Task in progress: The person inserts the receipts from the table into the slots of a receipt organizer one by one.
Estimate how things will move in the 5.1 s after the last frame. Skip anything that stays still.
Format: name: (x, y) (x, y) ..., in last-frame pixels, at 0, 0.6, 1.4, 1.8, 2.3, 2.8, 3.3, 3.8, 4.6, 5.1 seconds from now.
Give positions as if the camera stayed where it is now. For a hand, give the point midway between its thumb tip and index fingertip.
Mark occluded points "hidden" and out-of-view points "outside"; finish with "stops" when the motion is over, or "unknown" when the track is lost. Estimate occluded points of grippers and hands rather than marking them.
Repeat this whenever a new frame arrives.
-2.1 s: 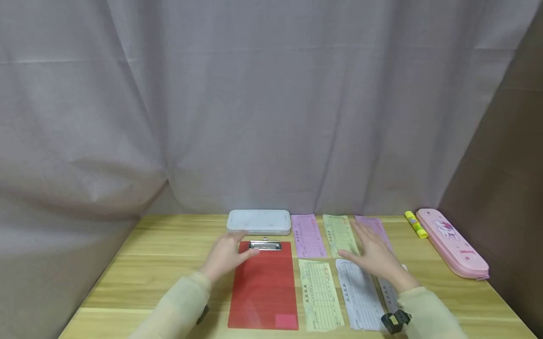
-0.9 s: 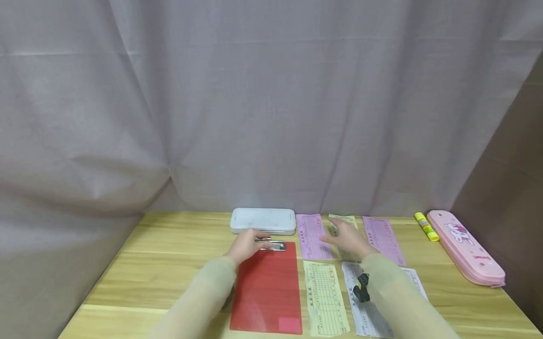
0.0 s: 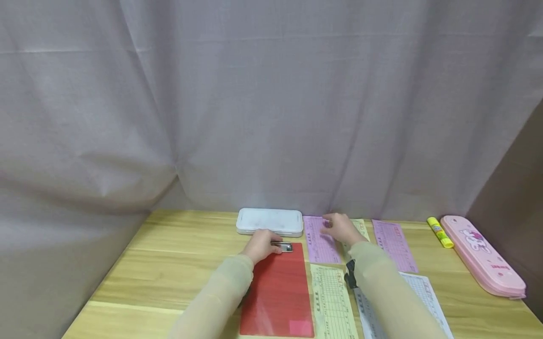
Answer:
pink receipt: (321, 240) (321, 240) (321, 242) (320, 242) (321, 243) (321, 242) (330, 239) (329, 234) (312, 251) (301, 269)
right hand: (330, 223) (329, 224) (332, 223) (331, 222) (327, 223) (333, 220) (350, 216) (358, 222) (344, 247) (332, 261)

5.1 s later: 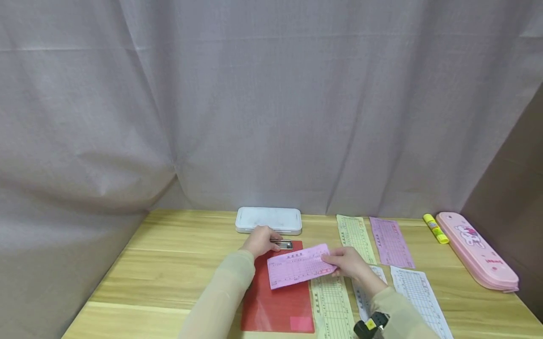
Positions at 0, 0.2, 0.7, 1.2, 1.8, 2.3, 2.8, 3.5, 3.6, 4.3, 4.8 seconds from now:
pink receipt: (301, 266) (296, 268) (284, 263) (281, 263) (279, 264) (279, 262) (279, 258) stops
right hand: (331, 258) (326, 261) (315, 261) (311, 260) (303, 261) (304, 259) (307, 253) (306, 253) (307, 253) (311, 252) (319, 249)

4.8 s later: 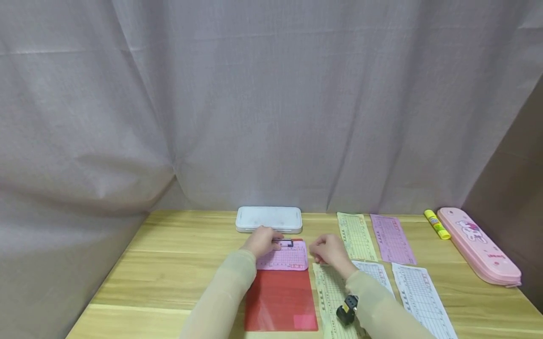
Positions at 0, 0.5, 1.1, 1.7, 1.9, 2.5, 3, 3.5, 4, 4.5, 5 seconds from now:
yellow receipt: (356, 236) (356, 236) (356, 236) (356, 236) (356, 236) (352, 234) (350, 234) (348, 234) (343, 235) (343, 235) (342, 230)
right hand: (320, 247) (335, 239) (347, 230) (358, 223) (360, 221) (360, 221) (362, 219) (365, 219) (364, 220) (366, 219) (370, 221)

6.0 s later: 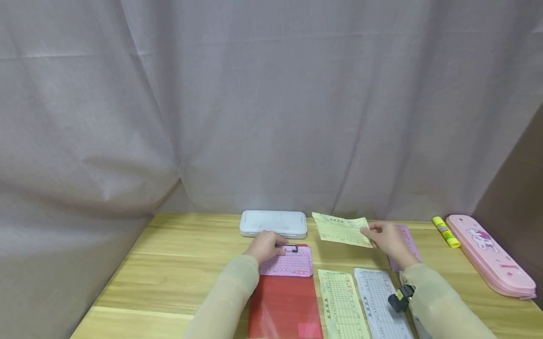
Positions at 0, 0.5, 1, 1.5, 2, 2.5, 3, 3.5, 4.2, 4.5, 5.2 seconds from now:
yellow receipt: (343, 230) (330, 250) (324, 255) (317, 265) (305, 270) (295, 269) (286, 269) (284, 270) (284, 270) (284, 269) (285, 264)
right hand: (370, 230) (360, 241) (354, 249) (347, 258) (337, 263) (327, 264) (320, 263) (317, 263) (313, 264) stops

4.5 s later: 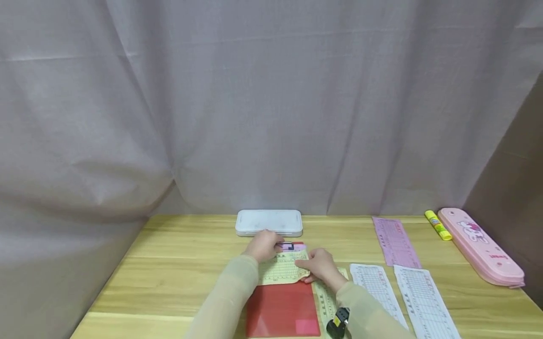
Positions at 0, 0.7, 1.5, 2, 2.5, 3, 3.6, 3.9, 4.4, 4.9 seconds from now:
right hand: (310, 262) (310, 258) (309, 257) (311, 262) (317, 265) (327, 254) (361, 246) (383, 238) (398, 234) (399, 229)

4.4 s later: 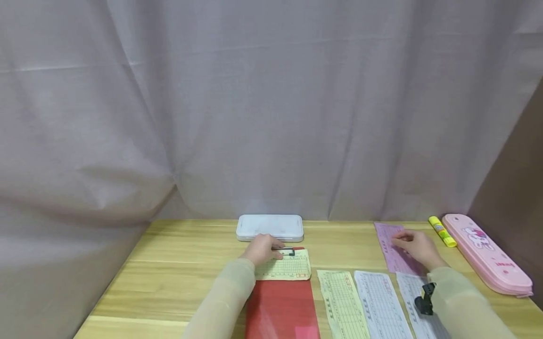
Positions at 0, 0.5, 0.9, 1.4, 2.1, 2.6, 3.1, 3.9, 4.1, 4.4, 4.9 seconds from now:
pink receipt: (395, 249) (392, 250) (390, 248) (388, 246) (386, 247) (387, 247) (385, 250) (382, 235) (383, 236) (382, 238) (369, 236)
right hand: (400, 239) (402, 235) (401, 235) (409, 237) (411, 236) (411, 237) (411, 239) (420, 232) (422, 234) (420, 237) (406, 238)

